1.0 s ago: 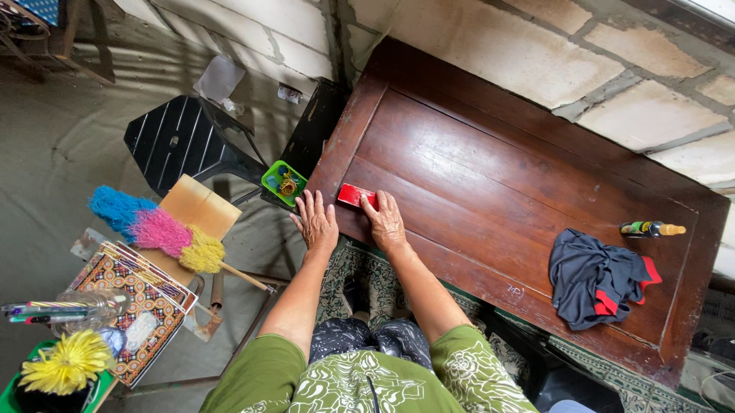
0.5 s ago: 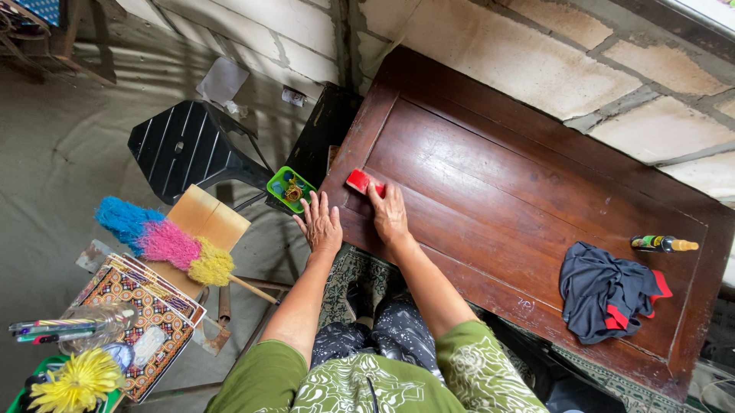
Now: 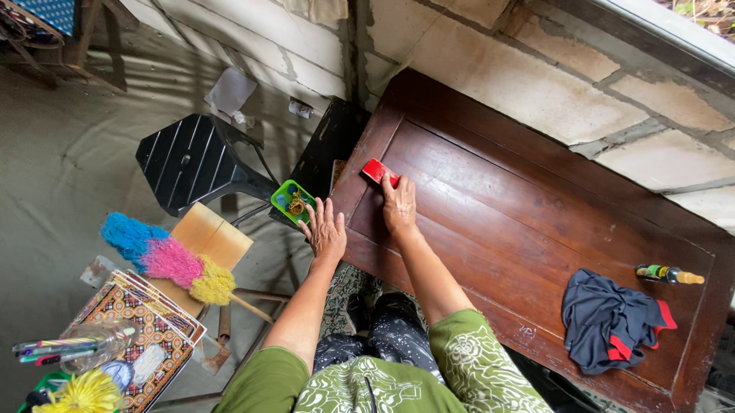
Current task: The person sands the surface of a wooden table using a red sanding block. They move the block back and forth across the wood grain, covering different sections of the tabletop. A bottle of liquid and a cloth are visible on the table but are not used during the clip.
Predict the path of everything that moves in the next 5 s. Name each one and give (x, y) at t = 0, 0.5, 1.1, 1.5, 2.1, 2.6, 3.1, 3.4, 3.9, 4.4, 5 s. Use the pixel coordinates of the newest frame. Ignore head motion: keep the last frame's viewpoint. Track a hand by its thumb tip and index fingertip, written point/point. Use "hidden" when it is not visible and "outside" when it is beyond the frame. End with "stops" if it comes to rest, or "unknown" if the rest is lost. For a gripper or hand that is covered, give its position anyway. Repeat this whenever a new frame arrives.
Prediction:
red sanding block: (380, 174) (391, 147) (419, 124) (412, 117) (478, 146) (485, 154) (492, 156) (550, 189) (558, 200) (541, 183) (533, 178)
left hand: (340, 214)/(326, 198) (356, 193)/(341, 175) (360, 179)/(343, 162) (364, 176)/(344, 155) (367, 175)/(348, 153) (379, 173)/(360, 151) (413, 176)/(404, 152) (427, 181)/(419, 156) (461, 198)/(450, 175) (475, 204)/(462, 180) (476, 204)/(462, 177)
right hand: (394, 196)/(387, 173) (404, 170)/(398, 145) (425, 149)/(423, 126) (413, 140)/(417, 120) (481, 170)/(482, 148) (485, 166)/(491, 164) (492, 179)/(494, 161) (543, 207)/(548, 194) (562, 222)/(561, 205) (550, 202)/(546, 184) (544, 196)/(540, 181)

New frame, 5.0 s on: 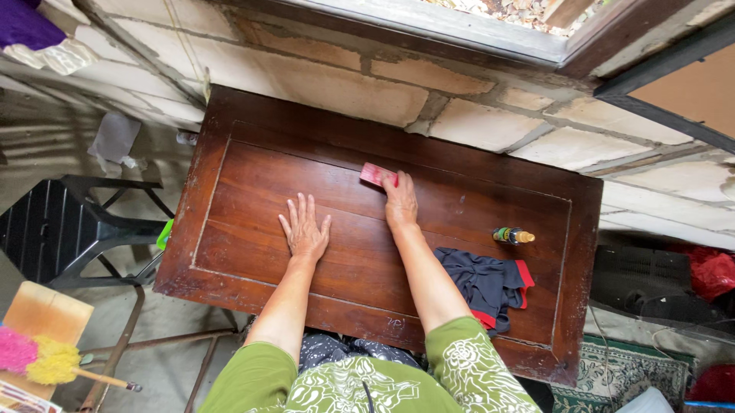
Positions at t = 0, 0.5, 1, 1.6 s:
red sanding block: (379, 177) (388, 179) (282, 161) (230, 146)
left hand: (329, 218)/(309, 196) (303, 212)/(289, 190) (253, 208)/(235, 188) (227, 207)/(210, 185)
right hand: (394, 190)/(386, 178) (402, 201)/(393, 181) (302, 178)/(287, 161) (250, 167)/(235, 145)

